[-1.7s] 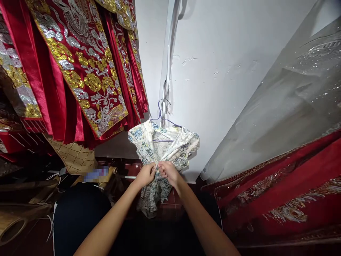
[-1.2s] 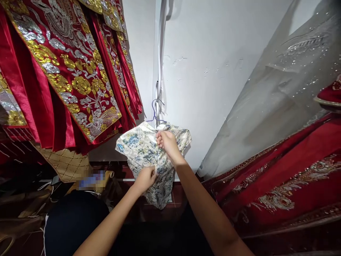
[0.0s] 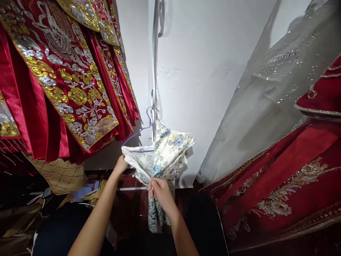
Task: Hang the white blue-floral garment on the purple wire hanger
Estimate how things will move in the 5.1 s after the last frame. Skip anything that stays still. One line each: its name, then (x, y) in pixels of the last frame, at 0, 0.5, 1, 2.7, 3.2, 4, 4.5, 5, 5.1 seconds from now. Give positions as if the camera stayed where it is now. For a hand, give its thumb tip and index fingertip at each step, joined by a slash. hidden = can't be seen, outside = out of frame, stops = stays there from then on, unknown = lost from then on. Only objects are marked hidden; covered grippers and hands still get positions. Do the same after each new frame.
white blue-floral garment: (161, 165) (156, 184) (159, 203) (161, 190) (143, 182) (146, 178) (157, 171) (151, 176) (156, 173)
purple wire hanger: (149, 134) (149, 134) (149, 134) (149, 134) (149, 134) (158, 137) (152, 131) (148, 132) (147, 129)
left hand: (133, 156)/(131, 158) (150, 159)/(150, 163) (163, 166)/(169, 160) unknown
right hand: (151, 183)/(149, 192) (166, 170)/(158, 175) (163, 169)/(158, 176) (164, 156)/(164, 159) (166, 155)/(168, 157) (167, 162)/(162, 151) (192, 134)/(192, 136) unknown

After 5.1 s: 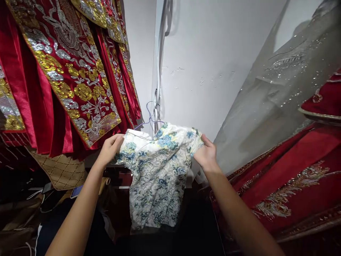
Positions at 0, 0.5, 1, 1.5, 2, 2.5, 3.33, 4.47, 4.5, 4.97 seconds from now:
white blue-floral garment: (158, 172) (150, 203) (150, 167) (159, 169) (151, 167) (156, 167) (156, 165) (159, 165) (161, 164) (168, 165)
purple wire hanger: (152, 127) (133, 155) (170, 133) (157, 135) (159, 130) stops
left hand: (124, 138)/(127, 139) (140, 144)/(142, 152) (126, 138)/(139, 143) (145, 156)/(146, 154) (151, 164)/(154, 166) (152, 194)/(152, 188) (160, 181)/(157, 185) (129, 152)/(128, 151) (132, 154)/(131, 153) (147, 171)/(149, 164)
right hand: (203, 133)/(188, 132) (158, 173)/(156, 153) (182, 152)/(185, 136) (174, 158)/(175, 140) (154, 171)/(153, 179) (157, 181)/(156, 190) (158, 136)/(155, 139) (152, 177)/(148, 184) (152, 178)/(148, 184) (162, 180)/(161, 189)

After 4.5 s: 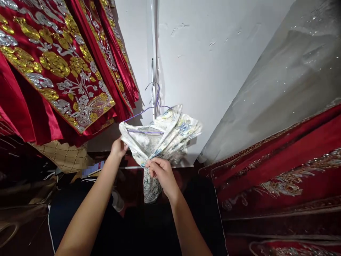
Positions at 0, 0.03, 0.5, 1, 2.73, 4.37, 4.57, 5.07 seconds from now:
white blue-floral garment: (159, 148) (161, 147) (167, 148) (158, 167) (139, 157) (153, 142) (153, 146) (147, 148)
purple wire hanger: (152, 117) (152, 117) (152, 117) (152, 117) (152, 117) hidden (159, 112) (159, 109)
left hand: (127, 136)/(126, 135) (131, 138)/(130, 137) (145, 154)/(147, 147) (159, 143)/(163, 146) (135, 128)/(143, 118) (123, 135)/(125, 133) (120, 132)/(119, 131) (117, 127)/(118, 126)
right hand: (150, 160)/(147, 167) (150, 161)/(147, 167) (161, 163)/(161, 171) (165, 135)/(152, 138) (151, 143)/(147, 143) unknown

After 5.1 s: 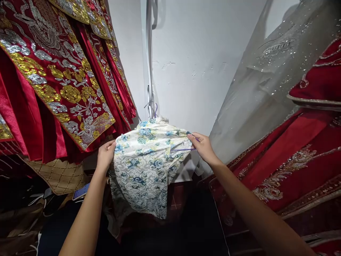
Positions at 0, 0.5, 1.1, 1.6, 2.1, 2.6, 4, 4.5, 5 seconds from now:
white blue-floral garment: (146, 162) (150, 166) (153, 157) (158, 177) (137, 193) (129, 184) (145, 167) (142, 168) (148, 163)
purple wire hanger: (156, 125) (157, 125) (153, 126) (152, 143) (142, 148) (130, 150) (148, 130) stops
left hand: (117, 143)/(117, 142) (112, 142)/(112, 145) (126, 146)/(126, 146) (158, 153)/(159, 149) (137, 166)/(139, 161) (101, 152)/(104, 146) (124, 165)/(121, 166) (129, 169)/(124, 170) unknown
right hand: (189, 136)/(189, 141) (192, 134)/(190, 139) (190, 143)/(187, 146) (173, 198)/(166, 187) (166, 195)/(162, 185) (171, 151)/(166, 152) (165, 124)/(166, 130) (145, 164)/(146, 172) (157, 181)/(157, 192)

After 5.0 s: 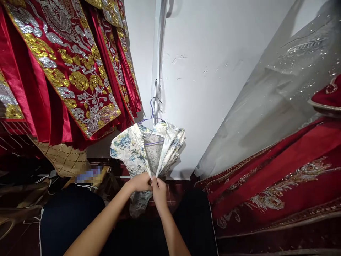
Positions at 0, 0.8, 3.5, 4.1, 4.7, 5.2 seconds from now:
white blue-floral garment: (148, 158) (148, 156) (160, 180) (147, 178) (145, 167) (158, 158)
right hand: (155, 176)/(154, 186) (148, 127)/(150, 132) (154, 164)/(152, 162) (161, 144)/(161, 147) (167, 148)/(163, 139) (186, 137)/(186, 137)

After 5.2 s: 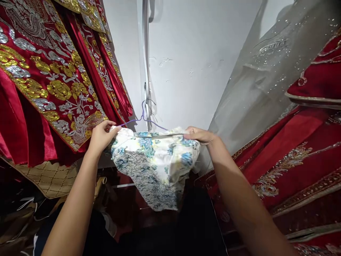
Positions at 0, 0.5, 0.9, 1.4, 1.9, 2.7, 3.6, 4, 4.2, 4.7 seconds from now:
white blue-floral garment: (156, 162) (154, 165) (148, 169) (130, 207) (153, 163) (149, 163) (151, 159) (150, 160) (150, 161) (149, 158)
purple wire hanger: (145, 125) (143, 126) (116, 137) (147, 153) (150, 125) (154, 128) stops
left hand: (121, 130)/(119, 128) (118, 136)/(117, 134) (121, 132)/(121, 140) (155, 150)/(155, 140) (141, 148)/(139, 144) (148, 180)/(139, 181) (153, 173)/(150, 179) (154, 173)/(153, 177) stops
right hand: (181, 138)/(181, 138) (187, 133)/(181, 132) (158, 133)/(147, 138) (152, 166)/(154, 143) (161, 142)/(164, 117) (157, 172)/(157, 179) (156, 173)/(156, 180) (155, 172)/(157, 175) (156, 171)/(157, 175) (156, 131)/(157, 134)

